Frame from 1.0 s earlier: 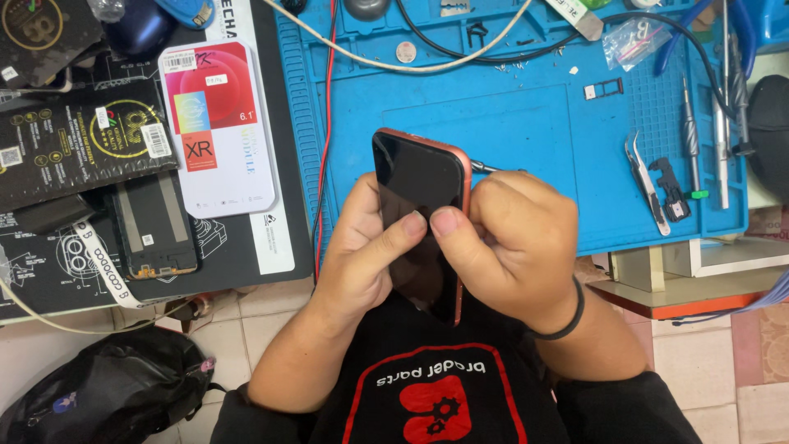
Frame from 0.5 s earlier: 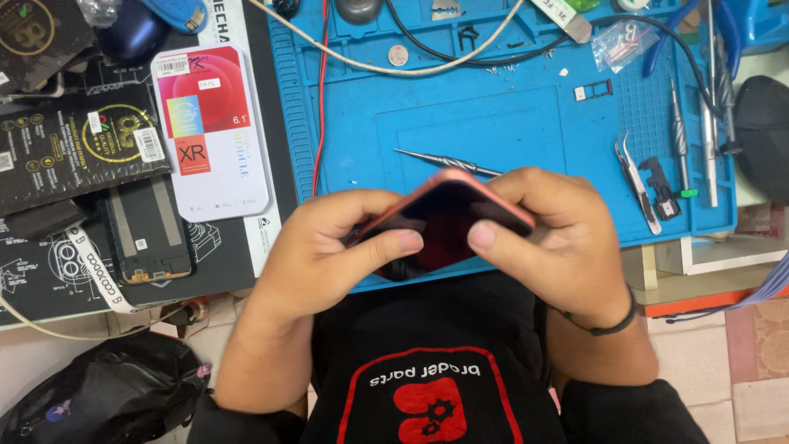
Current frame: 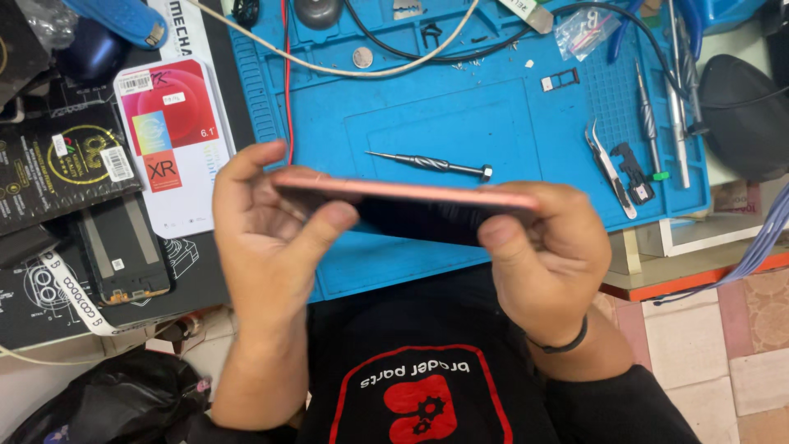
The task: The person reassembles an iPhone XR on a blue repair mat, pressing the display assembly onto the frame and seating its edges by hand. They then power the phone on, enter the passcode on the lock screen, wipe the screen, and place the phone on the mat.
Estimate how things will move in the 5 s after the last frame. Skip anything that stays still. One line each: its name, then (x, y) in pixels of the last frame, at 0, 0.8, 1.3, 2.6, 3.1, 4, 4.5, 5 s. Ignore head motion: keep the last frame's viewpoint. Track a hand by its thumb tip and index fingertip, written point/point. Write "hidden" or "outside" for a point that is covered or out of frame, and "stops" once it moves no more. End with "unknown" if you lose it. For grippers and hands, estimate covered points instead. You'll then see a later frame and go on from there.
coral iPhone XR: (407, 210) (361, 207) (389, 190) (369, 175) (371, 172) (368, 171) (369, 174) (377, 176)
left hand: (350, 214)/(305, 155) (379, 213)/(340, 160) (338, 205)/(381, 162) (297, 175)/(395, 167) (295, 170)/(390, 164) (296, 174)/(387, 158) stops
right hand: (490, 222)/(504, 193) (414, 259)/(433, 184) (423, 232)/(444, 154) (386, 271)/(418, 142) (406, 242)/(427, 147) (374, 257)/(421, 147) (405, 252)/(418, 148) (424, 249)/(425, 152)

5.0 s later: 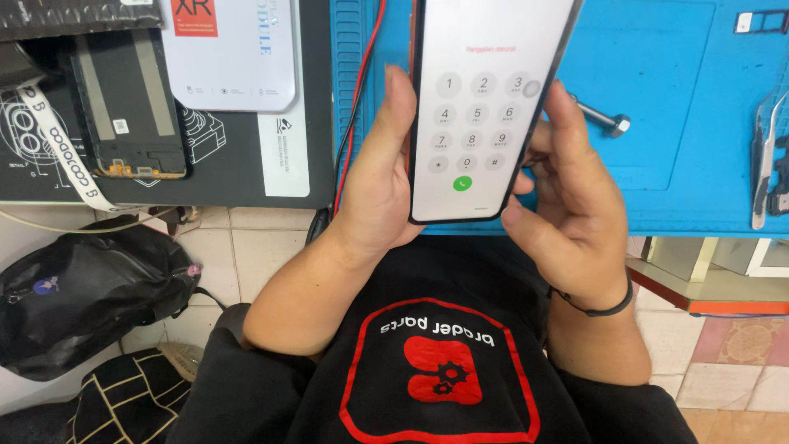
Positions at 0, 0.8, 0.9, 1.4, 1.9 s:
coral iPhone XR: (483, 105) (481, 105) (479, 104) (483, 108) (465, 161)
left hand: (381, 77)/(508, 86) (379, 77)/(509, 86) (378, 78)/(510, 87) (395, 107)/(514, 92) (419, 342)/(435, 257)
right hand: (508, 213)/(557, 87) (486, 215)/(554, 85) (487, 215)/(556, 87) (454, 233)/(555, 76) (481, 235)/(490, 95)

